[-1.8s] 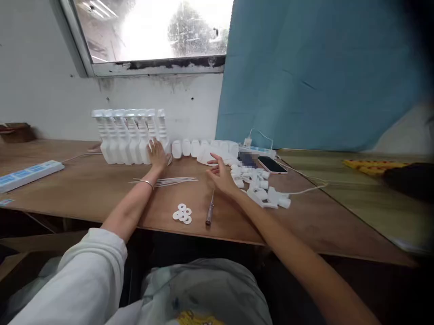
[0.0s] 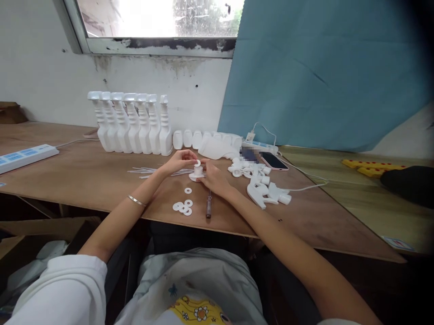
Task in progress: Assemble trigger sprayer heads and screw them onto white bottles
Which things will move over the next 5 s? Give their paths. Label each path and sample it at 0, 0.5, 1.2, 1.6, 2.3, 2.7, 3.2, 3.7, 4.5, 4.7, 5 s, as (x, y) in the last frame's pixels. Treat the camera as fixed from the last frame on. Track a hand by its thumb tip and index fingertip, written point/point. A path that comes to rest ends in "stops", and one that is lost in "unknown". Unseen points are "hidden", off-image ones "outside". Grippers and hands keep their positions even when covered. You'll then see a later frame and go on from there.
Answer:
thin white dip tube: hidden hidden hidden hidden hidden hidden hidden (182, 163) (182, 141) (174, 134) (176, 127)
left hand: (199, 162)/(196, 161) (200, 168)/(198, 167) (199, 176)/(195, 171) (198, 174)/(193, 174) (199, 175)/(197, 170) (201, 174)/(200, 170) (179, 174)/(176, 170) (170, 168)/(169, 170) (188, 171)/(185, 172) (193, 156)/(192, 158) (199, 159)/(197, 159)
right hand: (199, 177)/(199, 163) (196, 179)/(198, 164) (197, 176)/(199, 174) (197, 175)/(198, 175) (197, 175)/(202, 165) (197, 174)/(199, 168) stops

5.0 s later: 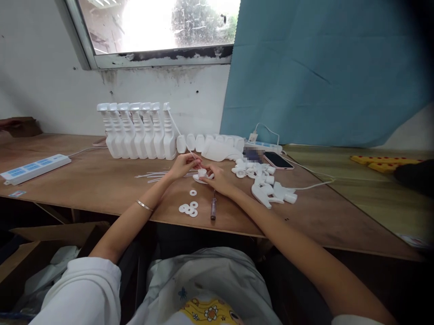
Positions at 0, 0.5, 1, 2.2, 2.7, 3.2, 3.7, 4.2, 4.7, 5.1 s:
white trigger sprayer head: (202, 175) (201, 175) (201, 176) (202, 175) (202, 175) (202, 175) (204, 177) (210, 171) (212, 171) (248, 151)
thin white dip tube: (179, 133) (184, 133) (180, 133) (198, 127) (195, 127) (193, 128) (194, 131) (196, 131) (198, 131) (261, 94)
left hand: (202, 162)/(200, 161) (202, 162)/(200, 163) (203, 162)/(199, 164) (206, 166)/(204, 165) (206, 167)/(203, 166) (206, 166)/(203, 165) (205, 168)/(204, 169) (209, 167)/(205, 163) (209, 170)/(203, 172) (206, 155)/(201, 148)
right hand: (201, 178)/(202, 169) (200, 178)/(201, 169) (200, 177)/(202, 170) (200, 179)/(202, 169) (200, 179)/(202, 169) (200, 178)/(202, 170) (200, 178)/(203, 170) (204, 174)/(207, 163) (207, 173)/(215, 163) (237, 148)/(238, 146)

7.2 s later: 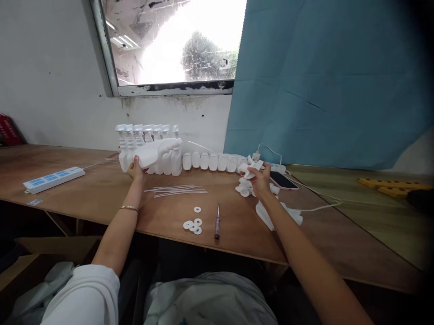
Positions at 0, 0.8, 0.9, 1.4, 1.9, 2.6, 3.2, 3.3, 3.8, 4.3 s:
white plastic bottle: (148, 153) (151, 154) (154, 155) (193, 159) (193, 164) (192, 167) (196, 161) stops
white trigger sprayer head: (254, 165) (255, 166) (253, 167) (234, 174) (232, 179) (231, 179) (235, 176) stops
left hand: (138, 156)/(140, 162) (141, 155)/(143, 161) (143, 154)/(145, 160) (176, 153)/(174, 157) (177, 159)/(176, 159) (174, 157)/(171, 161) (179, 162)/(176, 156) (179, 163)/(176, 158) (175, 158)/(174, 160) (177, 161)/(176, 156)
right hand: (248, 167)/(260, 163) (248, 168)/(260, 161) (246, 168)/(258, 161) (228, 177)/(231, 170) (228, 180)/(226, 174) (222, 180)/(225, 177) (228, 174)/(228, 174) (229, 174)/(229, 173) (226, 177)/(227, 174) (225, 179)/(227, 175)

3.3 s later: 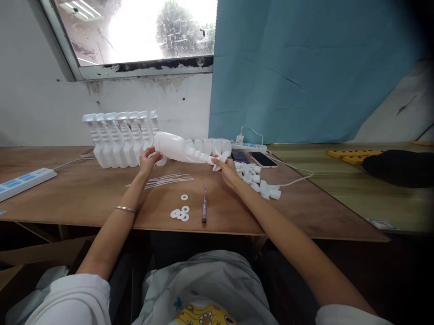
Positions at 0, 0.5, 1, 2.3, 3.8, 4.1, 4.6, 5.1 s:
white plastic bottle: (176, 148) (175, 155) (175, 151) (175, 154) (177, 160) (180, 162) (180, 162) (187, 161)
white trigger sprayer head: (219, 161) (218, 163) (218, 161) (222, 160) (221, 163) (221, 161) (223, 151) (232, 147)
left hand: (160, 152)/(157, 148) (155, 148)/(154, 150) (157, 151)/(156, 146) (145, 146)/(152, 152) (161, 153)/(162, 146) (164, 153)/(167, 154) (166, 156)/(170, 157) (171, 156)/(176, 157)
right hand: (212, 159)/(213, 158) (210, 162)/(211, 159) (208, 164)/(210, 160) (212, 159)/(213, 158) (214, 155)/(212, 163) (217, 152)/(216, 159) (211, 157)/(211, 150) (221, 148)/(218, 148)

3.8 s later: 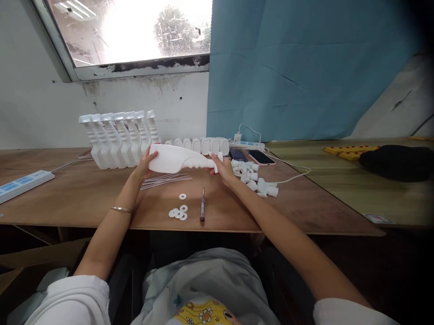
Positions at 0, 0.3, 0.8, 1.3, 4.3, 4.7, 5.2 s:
white plastic bottle: (174, 160) (177, 162) (177, 161) (184, 161) (89, 163) stops
white trigger sprayer head: (218, 162) (219, 160) (221, 150) (229, 145) (67, 125) stops
white trigger sprayer head: hidden hidden hidden hidden (227, 164) (212, 172) (196, 173)
white ring washer: (182, 196) (182, 196) (182, 196) (182, 196) (182, 196) (186, 193) (190, 188)
left hand: (158, 153)/(159, 146) (161, 153)/(165, 154) (163, 156)/(168, 157) (169, 156)/(174, 157) (153, 194)/(154, 192) (189, 197)/(187, 192) (191, 193)/(188, 188)
right hand: (212, 154)/(209, 162) (215, 151)/(214, 158) (208, 155)/(208, 149) (218, 147)/(216, 147) (219, 175)/(220, 171) (212, 173)/(210, 169) (203, 178)/(198, 171)

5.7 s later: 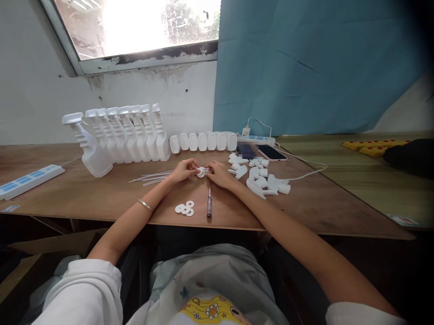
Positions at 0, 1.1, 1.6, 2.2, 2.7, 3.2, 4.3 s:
white trigger sprayer head: (203, 171) (199, 171) (199, 172) (199, 173) (203, 168) (213, 164) (199, 171)
left hand: (201, 172)/(198, 169) (203, 175)/(197, 170) (202, 174)/(195, 172) (203, 176)/(200, 169) (196, 168)/(194, 164) (188, 176)/(188, 176) (191, 151)/(192, 150)
right hand: (208, 172)/(205, 169) (203, 173)/(201, 170) (202, 173)/(200, 172) (202, 174)/(201, 169) (205, 171)/(207, 166) (213, 166)/(219, 162) (201, 174)/(203, 169)

